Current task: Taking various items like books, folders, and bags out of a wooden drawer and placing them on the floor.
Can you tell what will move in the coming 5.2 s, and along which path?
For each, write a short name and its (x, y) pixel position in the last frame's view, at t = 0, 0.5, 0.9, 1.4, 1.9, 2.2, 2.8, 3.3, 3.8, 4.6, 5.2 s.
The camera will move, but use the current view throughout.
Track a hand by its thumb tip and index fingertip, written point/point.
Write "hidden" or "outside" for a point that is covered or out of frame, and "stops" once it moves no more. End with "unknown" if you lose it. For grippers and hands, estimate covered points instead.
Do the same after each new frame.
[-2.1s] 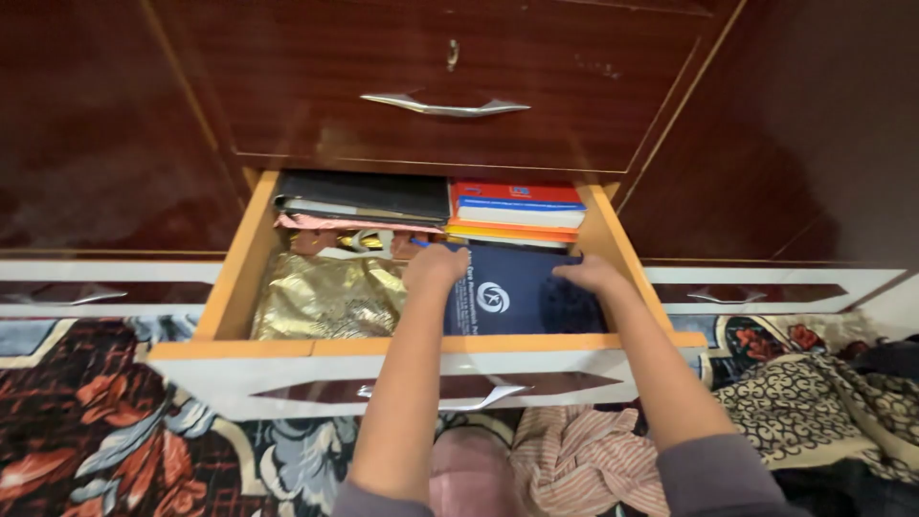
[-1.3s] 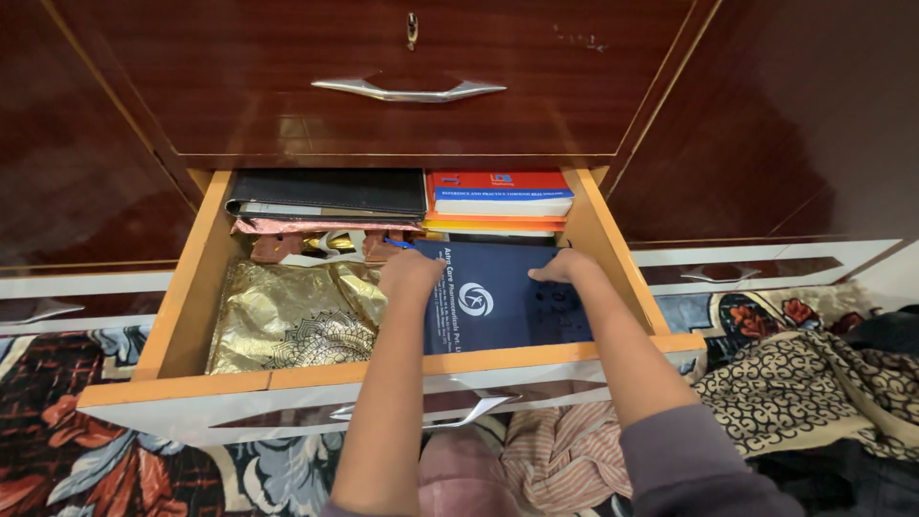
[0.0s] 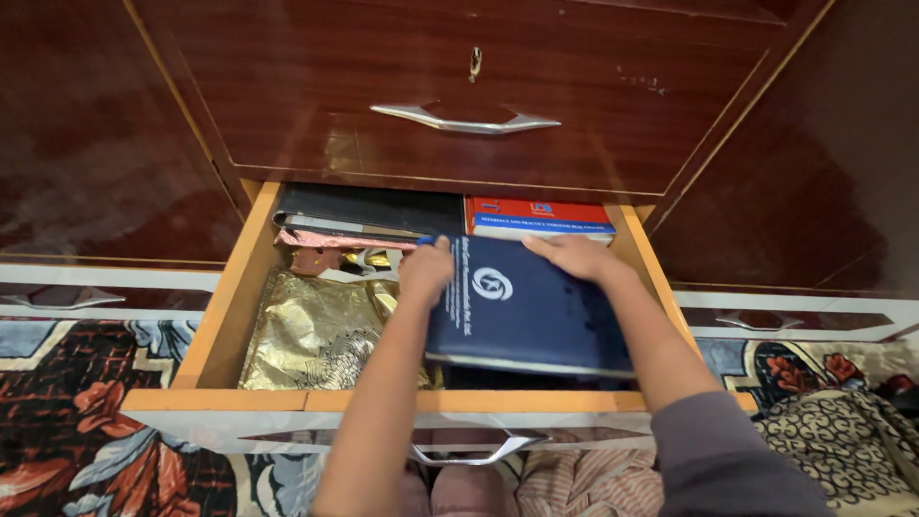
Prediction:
navy 2023 diary with white logo: (526, 306) (509, 301) (520, 283) (541, 292) (639, 381) outside outside outside outside outside (167, 486)
left hand: (442, 236)/(434, 258) (412, 235)/(405, 259) (409, 218)/(400, 242) (419, 211)/(402, 236) (554, 223)/(544, 266) (810, 393)/(805, 423) (317, 468)/(350, 462) outside outside outside (50, 423)/(71, 395)
right hand: (516, 236)/(536, 251) (567, 271)/(588, 301) (569, 238)/(597, 265) (616, 249)/(628, 274) (864, 392)/(792, 396) outside (696, 455)/(678, 484) outside/(187, 457) (123, 498)/(150, 470) (167, 504)/(184, 449) (372, 511)/(357, 496)

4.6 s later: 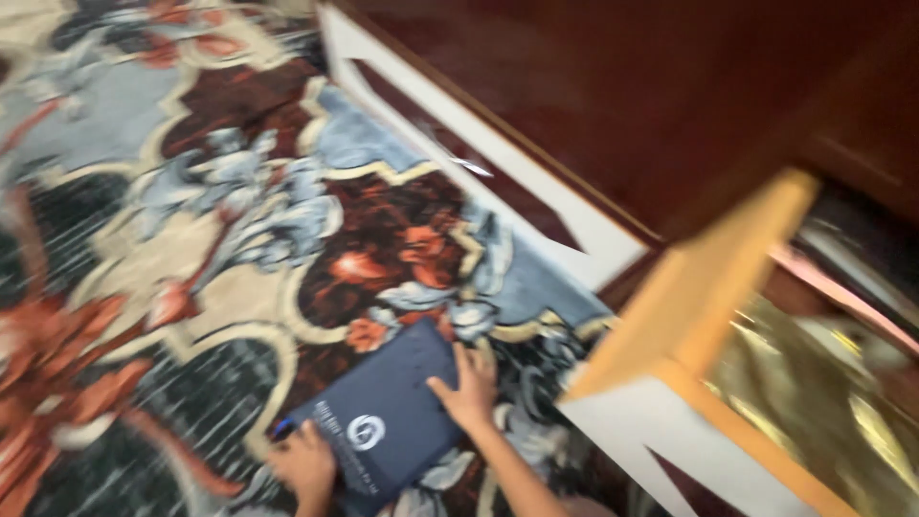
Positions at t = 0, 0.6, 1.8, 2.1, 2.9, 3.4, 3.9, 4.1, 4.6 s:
navy 2023 diary with white logo: (385, 416) (422, 357) stops
left hand: (315, 426)/(301, 425) (567, 355)/(579, 330) (917, 459)/(877, 439) (908, 449)/(868, 433) outside outside outside unknown
right hand: (428, 379)/(458, 344) outside outside outside outside outside unknown

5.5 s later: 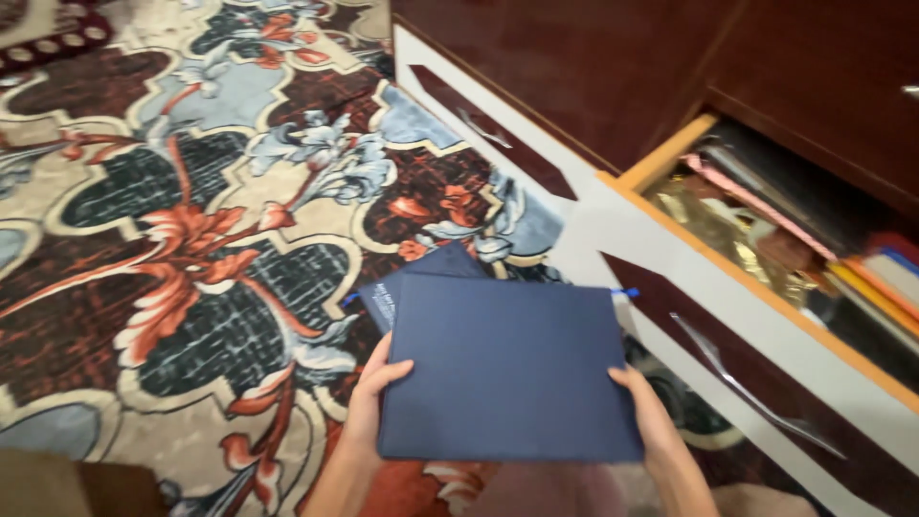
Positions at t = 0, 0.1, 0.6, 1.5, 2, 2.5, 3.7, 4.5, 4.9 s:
plain navy diary: (505, 368) (472, 353) (411, 338) (408, 328) (405, 315) (432, 291) (468, 264) stops
red English grammar book: (893, 258) (893, 258) (893, 258) (893, 258) (893, 258) (893, 258) (893, 258) (893, 258) outside
orange medical record folder bundle: (876, 292) (876, 292) (876, 292) (876, 292) (876, 292) (876, 292) (876, 292) (876, 292) (903, 313)
left hand: (411, 367)/(414, 326) (377, 364)/(375, 327) (345, 364)/(335, 342) (362, 346)/(344, 343) (368, 332)/(341, 340) (448, 286)/(431, 279) (851, 258)/(831, 269) (853, 252)/(815, 260) (912, 245)/(843, 256)
right hand: (610, 370)/(599, 364) (558, 337)/(552, 331) (456, 305)/(463, 300) (457, 294)/(468, 285) (462, 297)/(486, 277) (632, 385)/(620, 380) outside outside outside

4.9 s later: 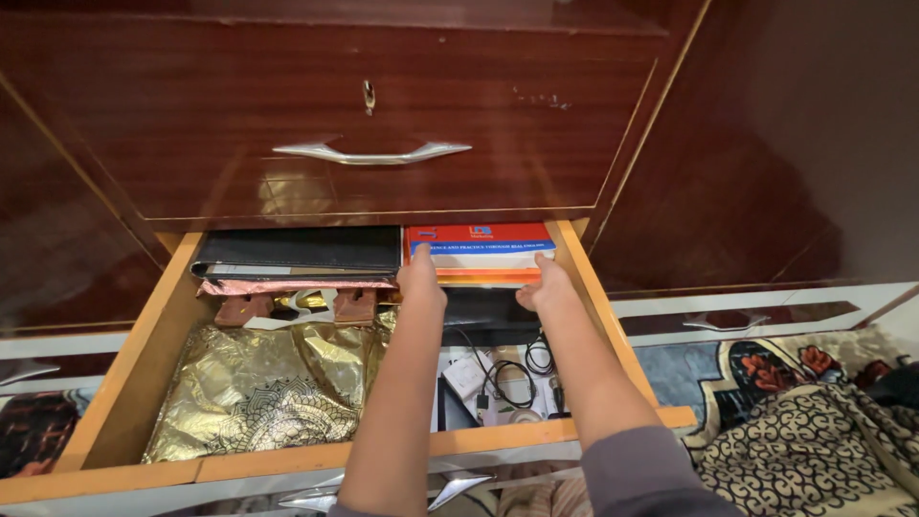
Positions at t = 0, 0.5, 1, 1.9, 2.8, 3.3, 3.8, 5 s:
red English grammar book: (480, 244) (481, 244) (481, 247) (479, 257) (480, 265) (487, 277) (490, 304) (491, 309)
orange medical record folder bundle: (482, 277) (482, 277) (487, 281) (477, 305) (480, 325) (482, 344) (482, 438) outside
left hand: (433, 240)/(417, 266) (441, 245)/(417, 272) (448, 241)/(415, 276) (440, 283)/(416, 298) (440, 284)/(401, 295) (456, 297)/(425, 304) (442, 325)/(415, 328) (478, 299)/(445, 318)
right hand: (540, 254)/(537, 284) (536, 235)/(535, 270) (534, 221)/(533, 251) (535, 273)/(538, 294) (531, 269)/(537, 301) (541, 273)/(542, 312) (548, 332)/(564, 345) (541, 339)/(555, 345)

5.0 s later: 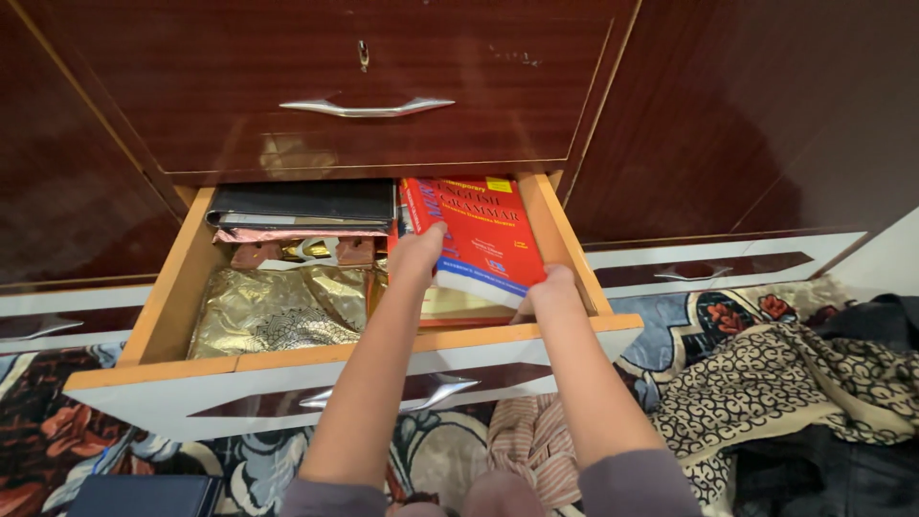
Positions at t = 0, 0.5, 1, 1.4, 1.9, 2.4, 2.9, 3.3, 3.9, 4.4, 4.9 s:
red English grammar book: (471, 236) (463, 229) (483, 239) (423, 321) (148, 441) outside outside outside outside outside outside
left hand: (459, 226)/(432, 249) (442, 221)/(421, 240) (444, 252)/(429, 271) (363, 373)/(366, 360) outside outside outside outside outside outside outside
right hand: (513, 259)/(527, 270) (528, 245)/(533, 259) (566, 267)/(566, 270) (531, 354)/(537, 336) (295, 455)/(311, 399) outside/(116, 507) outside outside/(164, 504) outside/(170, 498) outside (272, 500)/outside

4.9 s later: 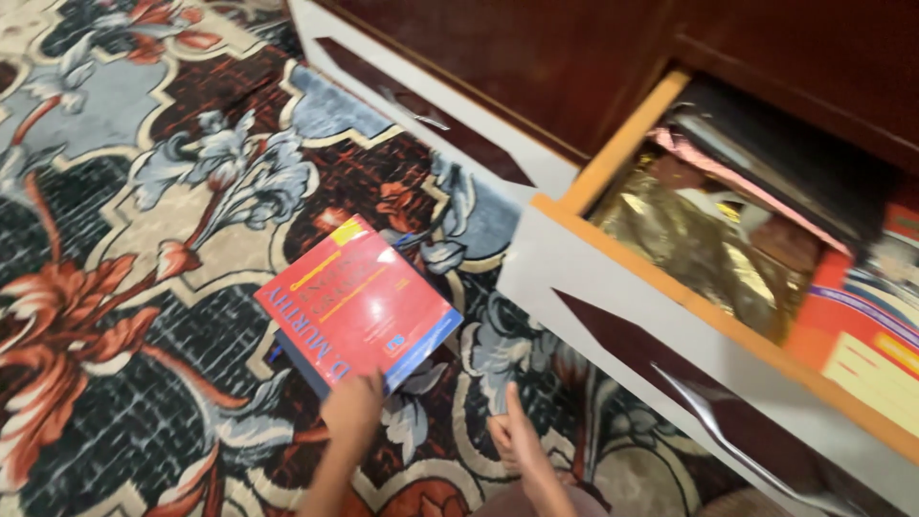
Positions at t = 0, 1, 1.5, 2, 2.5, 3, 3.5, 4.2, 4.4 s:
red English grammar book: (359, 309) (342, 267) stops
orange medical record folder bundle: (869, 316) (869, 316) (869, 316) (847, 319) (903, 340) outside outside outside outside
left hand: (380, 373)/(369, 396) outside outside/(862, 282) (852, 310)/(778, 301) outside/(864, 313) outside/(902, 317) outside outside outside
right hand: (512, 384)/(508, 440) outside outside outside outside outside outside outside outside

